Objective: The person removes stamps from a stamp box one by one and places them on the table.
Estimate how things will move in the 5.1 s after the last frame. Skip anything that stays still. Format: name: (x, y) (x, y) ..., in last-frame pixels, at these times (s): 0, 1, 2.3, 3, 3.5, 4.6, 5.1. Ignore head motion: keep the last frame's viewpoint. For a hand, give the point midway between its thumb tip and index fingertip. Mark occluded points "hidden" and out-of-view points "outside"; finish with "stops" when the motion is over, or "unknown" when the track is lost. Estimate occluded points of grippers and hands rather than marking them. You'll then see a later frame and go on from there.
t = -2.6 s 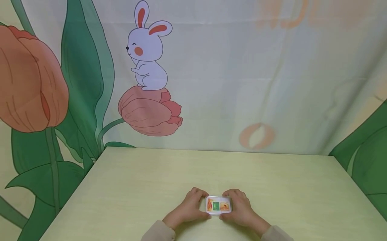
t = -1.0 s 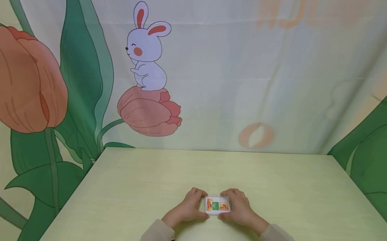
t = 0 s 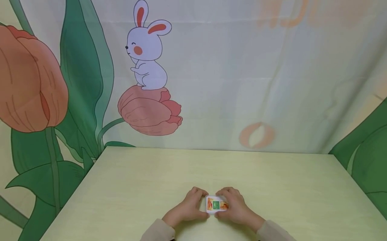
clear plastic box lid: (218, 204) (218, 203) (218, 203) (218, 202) (220, 202) (240, 199) (247, 201)
right hand: (209, 195) (209, 195) (210, 194) (212, 192) (214, 193) (227, 190) (233, 191)

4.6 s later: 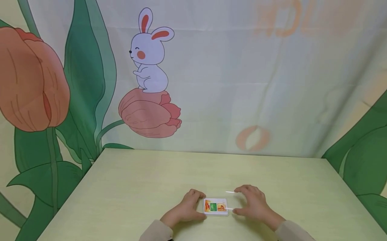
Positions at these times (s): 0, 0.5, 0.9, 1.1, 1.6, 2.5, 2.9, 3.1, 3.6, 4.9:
clear plastic box lid: (237, 200) (244, 202) (250, 205) (251, 207) (252, 204) (252, 207) stops
right hand: (225, 192) (230, 193) (236, 196) (238, 197) (238, 196) (236, 193) (232, 190) (229, 190) (220, 191) (209, 197)

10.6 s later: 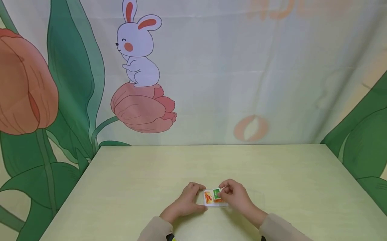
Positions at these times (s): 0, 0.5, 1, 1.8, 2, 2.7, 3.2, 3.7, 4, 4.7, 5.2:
green stamp: (217, 194) (217, 198) (215, 208) (213, 220) (213, 220) (213, 221) stops
right hand: (212, 183) (212, 187) (211, 196) (208, 207) (208, 207) (208, 208) (208, 209) (208, 209) (208, 209) (212, 198) (216, 194)

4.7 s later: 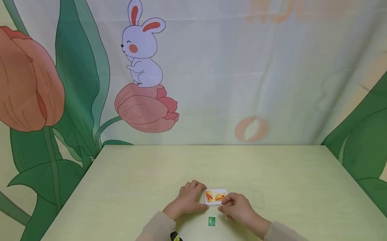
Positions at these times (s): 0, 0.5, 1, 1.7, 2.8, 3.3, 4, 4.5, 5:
right hand: (213, 197) (216, 193) (219, 191) (216, 187) stops

